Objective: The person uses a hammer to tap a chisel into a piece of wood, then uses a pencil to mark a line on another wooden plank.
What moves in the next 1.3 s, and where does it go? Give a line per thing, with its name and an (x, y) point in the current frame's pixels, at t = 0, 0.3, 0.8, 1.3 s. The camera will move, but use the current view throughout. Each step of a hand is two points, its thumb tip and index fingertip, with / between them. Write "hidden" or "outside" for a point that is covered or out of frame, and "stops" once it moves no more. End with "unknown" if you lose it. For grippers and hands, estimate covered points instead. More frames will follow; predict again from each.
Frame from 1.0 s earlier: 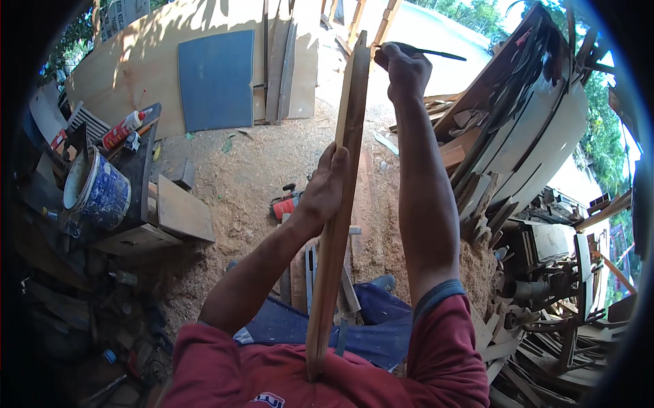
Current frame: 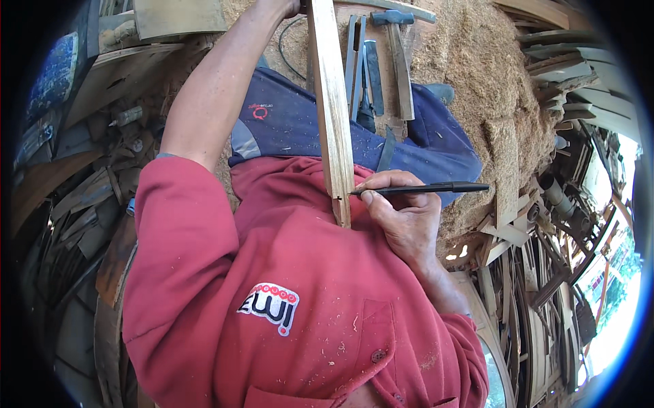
long notched wooden plank: (329, 92) (313, 92) (296, 95) (302, 98)
black pen: (421, 189) (419, 115) (392, 79) (392, 79)
right hand: (366, 194)/(368, 183) (383, 113)/(384, 109) (363, 75)/(365, 73) (362, 75)/(364, 74)

